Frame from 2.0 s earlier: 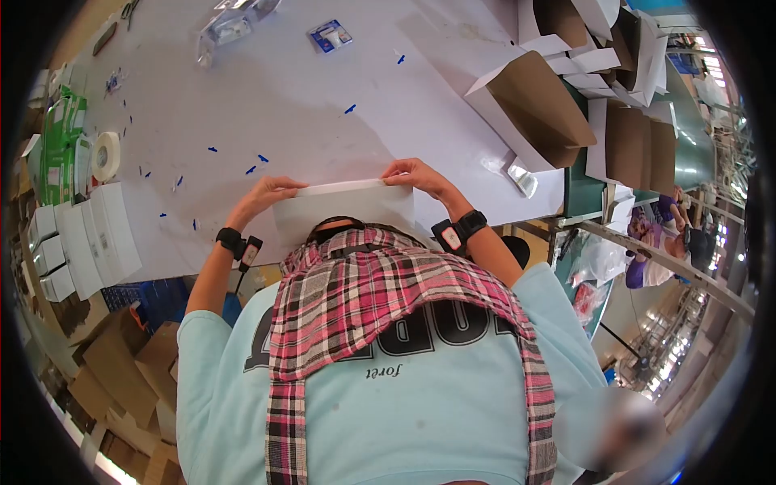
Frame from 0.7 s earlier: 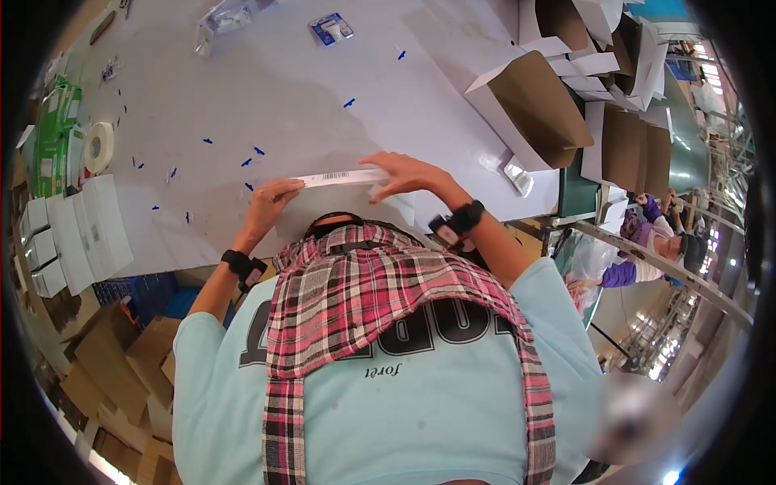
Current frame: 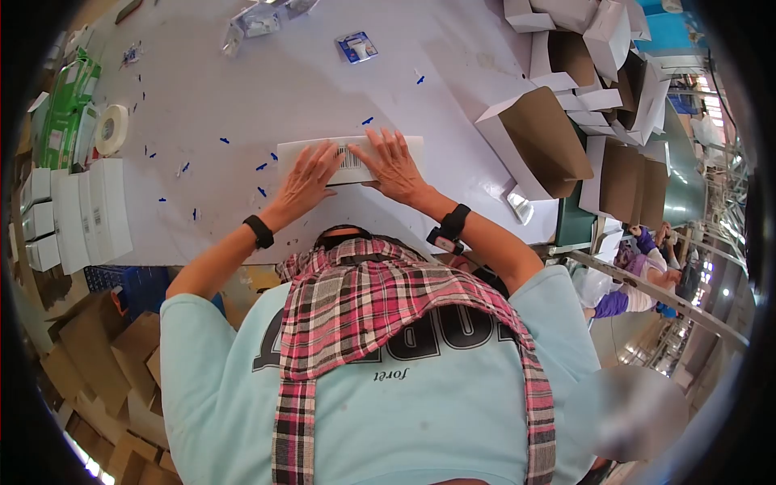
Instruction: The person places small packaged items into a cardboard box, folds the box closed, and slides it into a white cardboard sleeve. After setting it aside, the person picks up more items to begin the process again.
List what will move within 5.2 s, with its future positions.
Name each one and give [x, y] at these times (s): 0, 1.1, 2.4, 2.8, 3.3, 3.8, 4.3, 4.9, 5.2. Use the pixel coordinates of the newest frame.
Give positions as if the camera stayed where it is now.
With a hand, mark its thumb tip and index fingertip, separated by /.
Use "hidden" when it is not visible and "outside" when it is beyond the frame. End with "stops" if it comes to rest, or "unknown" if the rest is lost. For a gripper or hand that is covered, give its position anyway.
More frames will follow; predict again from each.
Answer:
long white cardboard box with barcode: [350, 159] [349, 161] [354, 154] [329, 159] [75, 192] [75, 219] stops
left hand: [329, 189]/[340, 155] [322, 187]/[333, 149] [327, 188]/[335, 148] [329, 189]/[330, 147] [88, 210]/[62, 202] [85, 232]/[67, 230] [125, 200]/[107, 186] [85, 196]/[72, 193] [75, 176]/[63, 173]
right hand: [365, 183]/[352, 146] [366, 177]/[360, 130] [376, 181]/[353, 157] [365, 188]/[344, 161] [239, 188]/[225, 161] [234, 204]/[228, 183] [283, 215]/[280, 206] [316, 218]/[315, 211] [306, 220]/[306, 214]

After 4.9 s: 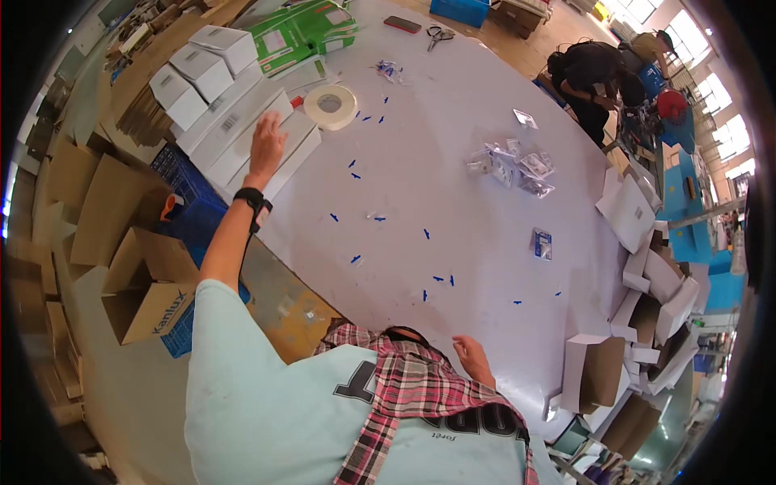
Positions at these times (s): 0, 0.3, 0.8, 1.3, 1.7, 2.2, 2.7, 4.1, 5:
blue bulb blister pack: [480, 164] [480, 164] [480, 164] [480, 164] [480, 164] [493, 180] [535, 233] [586, 263] [586, 263]
clear bulb blister pack: hidden hidden hidden [503, 172] [503, 172] [503, 172] [503, 172] [518, 228] [508, 235]
left hand: [286, 133]/[279, 114] [282, 100]/[277, 82] [270, 102]/[266, 87] [356, 134]/[352, 115] [478, 187]/[478, 150] [484, 175]/[483, 183] [511, 226]/[510, 231] [514, 229]/[511, 226] [500, 235]/[499, 233]
right hand: [455, 345]/[454, 338] [446, 340]/[445, 336] [451, 317]/[451, 312] [457, 331]/[457, 327] [513, 298]/[512, 292] [530, 229]/[540, 220] [533, 241]/[525, 239] [528, 241]/[523, 239] [530, 249]/[525, 245]

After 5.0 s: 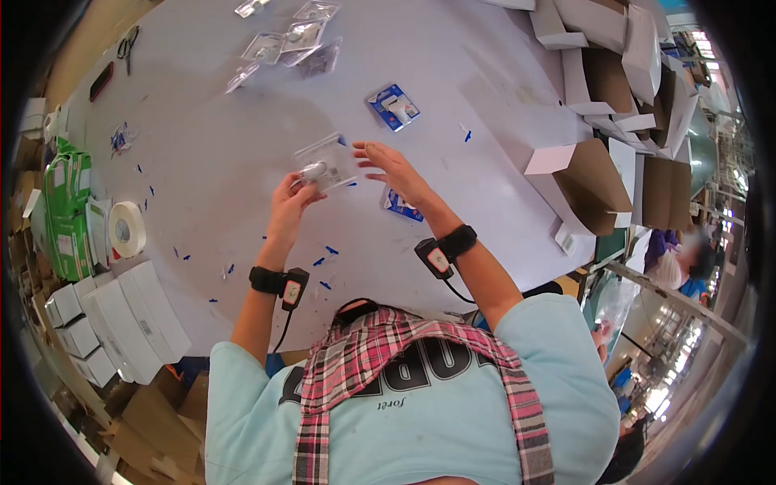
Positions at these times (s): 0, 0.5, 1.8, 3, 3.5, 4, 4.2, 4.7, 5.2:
clear bulb blister pack: [325, 166] [412, 154] stops
blue bulb blister pack: [320, 59] [324, 59] [325, 144] [327, 158] [324, 155] [333, 179] [317, 167] [313, 186] [318, 181]
left hand: [314, 182]/[316, 173] [316, 69]/[321, 71] [320, 162]/[319, 157] [326, 172]/[323, 165] [320, 162]/[321, 158] [310, 161]/[314, 160] [286, 160]/[294, 159] [284, 160]/[291, 154] [304, 160]/[300, 157]
right hand: [361, 161]/[354, 155] [430, 150]/[432, 134] [355, 139]/[345, 143] [332, 159]/[333, 158] [328, 159]/[330, 150] [329, 159]/[327, 151] [347, 156]/[339, 151] [321, 159]/[314, 166] [323, 154]/[326, 163]

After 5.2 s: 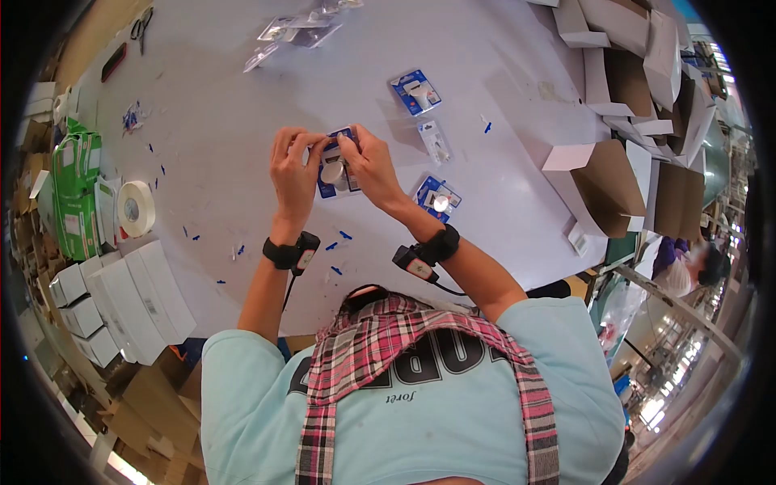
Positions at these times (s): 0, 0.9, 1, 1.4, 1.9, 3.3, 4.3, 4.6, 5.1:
blue bulb blister pack: [337, 164] [337, 162] [334, 162] [337, 154] [335, 164] [339, 183] [370, 145] [379, 160] [393, 166]
left hand: [323, 141]/[319, 138] [327, 140]/[325, 140] [326, 141]/[323, 140] [329, 133]/[323, 129] [326, 141]/[319, 141] [326, 164]/[308, 163] [302, 128]/[306, 115] [331, 103]/[320, 83] [262, 69]/[260, 66]
right hand: [344, 136]/[346, 146] [347, 133]/[350, 146] [347, 134]/[349, 147] [354, 133]/[351, 133] [351, 136]/[348, 146] [341, 153]/[345, 164] [390, 124]/[375, 131] [390, 142]/[384, 141] [406, 159]/[412, 135]

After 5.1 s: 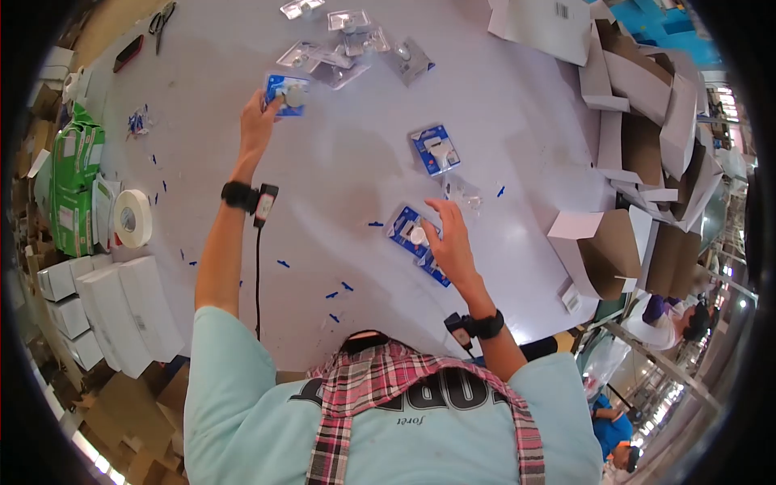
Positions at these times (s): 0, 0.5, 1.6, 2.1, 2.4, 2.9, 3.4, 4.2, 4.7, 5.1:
blue bulb blister pack: [286, 96] [377, 209] [377, 216] [373, 228] [387, 200] [403, 231] stops
blue bulb blister pack: [342, 73] [342, 73] [342, 73] [342, 73] [342, 73] [342, 73] [370, 122] [416, 249] [415, 290] [415, 290]
blue bulb blister pack: hidden hidden hidden hidden hidden [330, 56] [330, 56] [330, 56] [352, 72] [410, 191]
left hand: [281, 101]/[280, 97] [353, 192]/[349, 182] [335, 204]/[331, 218] [349, 218]/[336, 224] [395, 250]/[394, 250] [317, 132]/[307, 114] [339, 122]/[343, 122] [318, 136]/[314, 130] [343, 76]/[339, 71] [383, 183]/[392, 184]
right hand: [422, 226]/[431, 200] [397, 194]/[385, 188] [399, 192]/[387, 198] [383, 207]/[381, 210] [411, 179]/[405, 179] [441, 215]/[444, 201] [426, 193]/[422, 182] [430, 246]/[432, 229] [440, 222]/[439, 209] [437, 189]/[420, 179]

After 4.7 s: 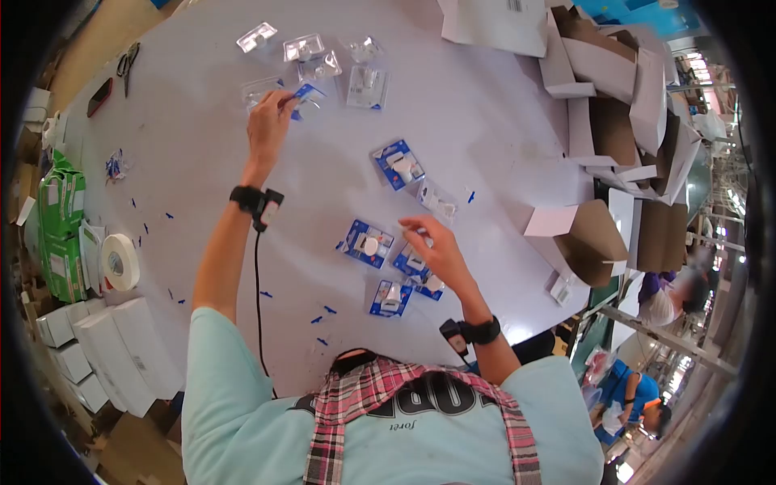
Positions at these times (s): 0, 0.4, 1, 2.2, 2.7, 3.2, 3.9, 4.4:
blue bulb blister pack: [304, 101] [368, 215] [369, 233] [395, 275] stops
blue bulb blister pack: [261, 93] [261, 93] [261, 93] [261, 93] [283, 124] [375, 228] [423, 254] [423, 254]
clear bulb blister pack: [366, 87] [366, 87] [366, 87] [366, 87] [366, 87] [366, 87] [366, 87] [357, 100]
left hand: [297, 105]/[293, 101] [340, 209]/[351, 208] [355, 237]/[336, 219] [243, 181]/[238, 164] [267, 129]/[272, 136] [331, 220]/[342, 223] [368, 262]/[363, 235] [332, 226]/[327, 210]
right hand: [407, 239]/[405, 225] [394, 208]/[377, 201] [389, 233]/[382, 229] [410, 226]/[411, 216] [391, 215]/[394, 190] [382, 220]/[388, 213] [395, 213]/[405, 199] [371, 101]/[375, 97]

